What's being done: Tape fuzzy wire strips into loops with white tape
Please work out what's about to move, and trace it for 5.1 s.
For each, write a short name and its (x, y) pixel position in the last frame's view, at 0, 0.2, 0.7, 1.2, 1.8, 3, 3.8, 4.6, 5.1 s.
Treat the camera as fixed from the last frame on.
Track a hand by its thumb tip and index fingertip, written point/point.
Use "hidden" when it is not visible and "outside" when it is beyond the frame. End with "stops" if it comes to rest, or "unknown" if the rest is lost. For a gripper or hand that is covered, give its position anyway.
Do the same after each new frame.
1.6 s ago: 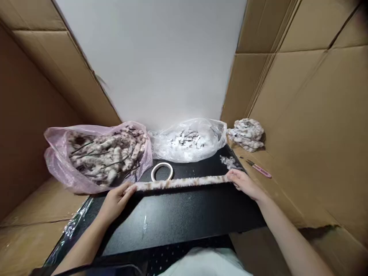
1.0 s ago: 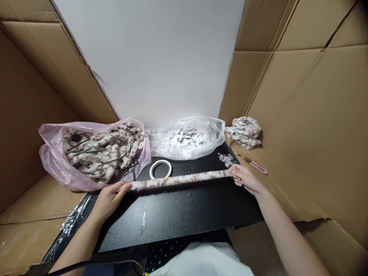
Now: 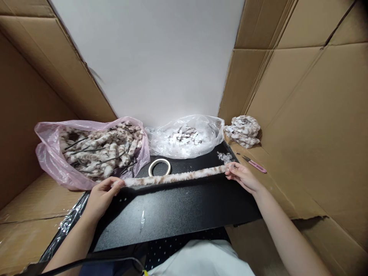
fuzzy white and brown spotted strip: (177, 178) (176, 179) (176, 181) (174, 173) (174, 179) (176, 178) (179, 195) (182, 180) (177, 176)
left hand: (125, 184)/(121, 186) (123, 183)/(121, 183) (123, 181)/(121, 184) (113, 176)/(113, 177) (121, 184)/(121, 175) (123, 166)/(120, 171) (163, 197)/(159, 203) (147, 195)/(140, 198) (119, 167)/(114, 174)
right hand: (228, 168)/(227, 167) (229, 167)/(225, 166) (229, 165)/(225, 164) (230, 164)/(227, 162) (219, 177)/(220, 171) (222, 154)/(223, 159) (179, 195)/(178, 196) (217, 173)/(213, 177) (226, 164)/(224, 167)

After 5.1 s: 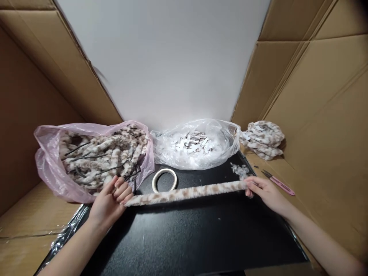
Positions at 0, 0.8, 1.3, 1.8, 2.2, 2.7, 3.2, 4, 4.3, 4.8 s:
fuzzy white and brown spotted strip: (185, 194) (190, 203) (192, 196) (187, 206) (187, 210) (188, 212) (191, 210) (185, 235) stops
small white clip: hidden hidden hidden (197, 173) (197, 180) (215, 168) (211, 173) (203, 182) (200, 180) (199, 180)
left hand: (120, 178)/(113, 188) (195, 184)/(195, 190) (187, 189)/(191, 186) (190, 185)/(190, 188) (189, 182)/(186, 188) (190, 186)/(191, 185) (197, 186)/(200, 179) (196, 182)/(197, 193) (196, 181)/(194, 192) (195, 182)/(192, 192)
right hand: (245, 182)/(241, 184) (202, 159)/(199, 159) (193, 150)/(192, 150) (199, 168)/(204, 174) (208, 169)/(202, 179) (214, 168)/(216, 167) (198, 184)/(199, 185) (202, 175)/(205, 175) (201, 180)/(200, 181) (198, 185)/(199, 186)

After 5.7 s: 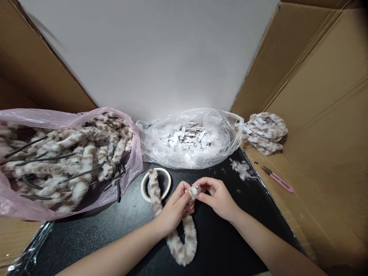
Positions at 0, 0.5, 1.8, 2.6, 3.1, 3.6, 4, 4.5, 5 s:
fuzzy white and brown spotted strip: (183, 258) (180, 254) (160, 254) (135, 268) (127, 253) (119, 239) (114, 230) (114, 228) (118, 226)
roll of white tape: (156, 185) (156, 185) (156, 185) (156, 185) (156, 186) (183, 180) (178, 192) (177, 198) (191, 194)
small white clip: (197, 188) (204, 181) (188, 198) (195, 226) (181, 205) (170, 188) (163, 177) (163, 175) (167, 177)
left hand: (196, 188)/(190, 196) (199, 190)/(198, 200) (194, 183)/(188, 200) (186, 211)/(179, 231) unknown
right hand: (194, 195)/(192, 189) (198, 188)/(199, 184) (196, 192)/(187, 193) (197, 191)/(192, 191) (168, 206)/(160, 194) (197, 178)/(195, 184) (193, 191)/(189, 191) (189, 200)/(184, 197) (205, 176)/(209, 191)

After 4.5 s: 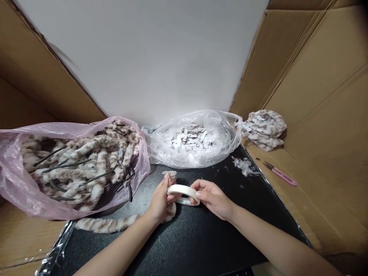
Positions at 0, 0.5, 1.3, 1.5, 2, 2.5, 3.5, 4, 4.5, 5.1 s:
roll of white tape: (183, 195) (196, 190) (189, 197) (188, 201) (191, 192) (190, 195) (188, 198) (182, 189) stops
small white clip: (170, 174) (173, 176) (179, 179) (182, 182) (184, 180) (184, 183) (181, 185) (174, 182) (177, 180) (177, 184)
left hand: (170, 174)/(171, 189) (179, 181)/(186, 206) (174, 180)/(181, 202) (175, 184)/(180, 200) (176, 179)/(179, 203) (174, 182)/(181, 199) (174, 188)/(179, 201) (173, 190)/(178, 199) stops
right hand: (194, 195)/(190, 193) (208, 173)/(212, 187) (202, 191)/(198, 196) (196, 206)/(190, 213) (208, 186)/(211, 200) (203, 194)/(205, 203) (193, 202)/(199, 201) (190, 197)/(197, 188) (188, 201)/(197, 194) (191, 194)/(199, 188)

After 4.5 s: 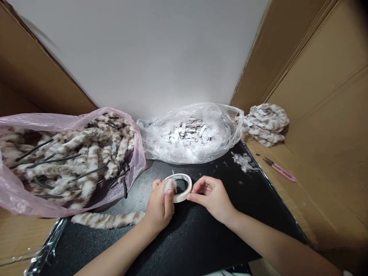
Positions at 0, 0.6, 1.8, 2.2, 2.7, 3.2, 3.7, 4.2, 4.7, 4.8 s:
fuzzy white and brown spotted strip: (128, 219) (128, 219) (120, 220) (118, 221) (119, 221) (120, 225) (99, 230) (106, 242) (104, 244) (115, 235)
roll of white tape: (179, 187) (180, 188) (178, 184) (163, 180) (169, 183) (166, 183) (162, 172) (153, 178) stops
small white clip: (174, 176) (174, 181) (178, 178) (173, 171) (171, 177) (174, 168) (171, 169) (168, 170) (171, 170) hidden
piece of white tape: hidden hidden (213, 207) (194, 190) (184, 201) (181, 205) (178, 210) (208, 209) (205, 193) (196, 174)
left hand: (171, 188)/(174, 198) (169, 187)/(172, 198) (174, 182)/(174, 188) (171, 179)/(168, 188) (171, 182)/(169, 190) (173, 176)/(170, 181) (164, 168)/(163, 175) (167, 181)/(164, 187) (170, 176)/(171, 188) (180, 179)/(182, 190)
right hand: (185, 199)/(195, 191) (189, 191)/(197, 185) (238, 220)/(244, 213) (238, 214)/(238, 208) (180, 189)/(183, 190) (178, 202)/(182, 205) (184, 228)/(186, 229) (201, 202)/(207, 213) (204, 192)/(201, 185) (200, 202)/(202, 172)

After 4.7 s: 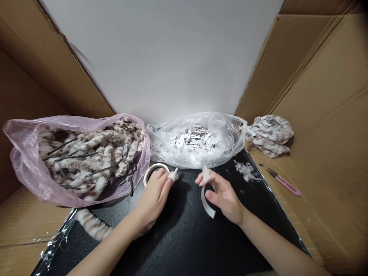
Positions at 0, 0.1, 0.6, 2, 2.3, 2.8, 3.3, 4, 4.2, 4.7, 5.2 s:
fuzzy white and brown spotted strip: (112, 233) (122, 226) (138, 221) (135, 224) (135, 223) (142, 222) (142, 223) (144, 218) (151, 220) (164, 230) (166, 236)
small white clip: (175, 172) hidden hidden (198, 184) hidden hidden hidden hidden (213, 212) (223, 251) outside
piece of white tape: (204, 195) (198, 177) (216, 164) (211, 180) (201, 210) (200, 213) (200, 214) (204, 213) (208, 225) (207, 235) (208, 243)
left hand: (174, 178)/(173, 189) (183, 181)/(184, 192) (196, 191)/(195, 195) (193, 187)/(188, 196) (194, 187)/(192, 190) (195, 193)/(195, 192) (195, 194)/(194, 195) (195, 215)/(205, 215) (201, 234)/(215, 232) (209, 274)/(225, 268) outside
right hand: (204, 194)/(201, 188) (200, 204)/(203, 176) (199, 189)/(220, 160) (221, 180)/(212, 179) (194, 197)/(196, 213) (192, 193)/(192, 210) (193, 192)/(194, 211) (205, 181)/(198, 182) (194, 199)/(195, 214) (208, 225)/(224, 238) (207, 255)/(220, 259)

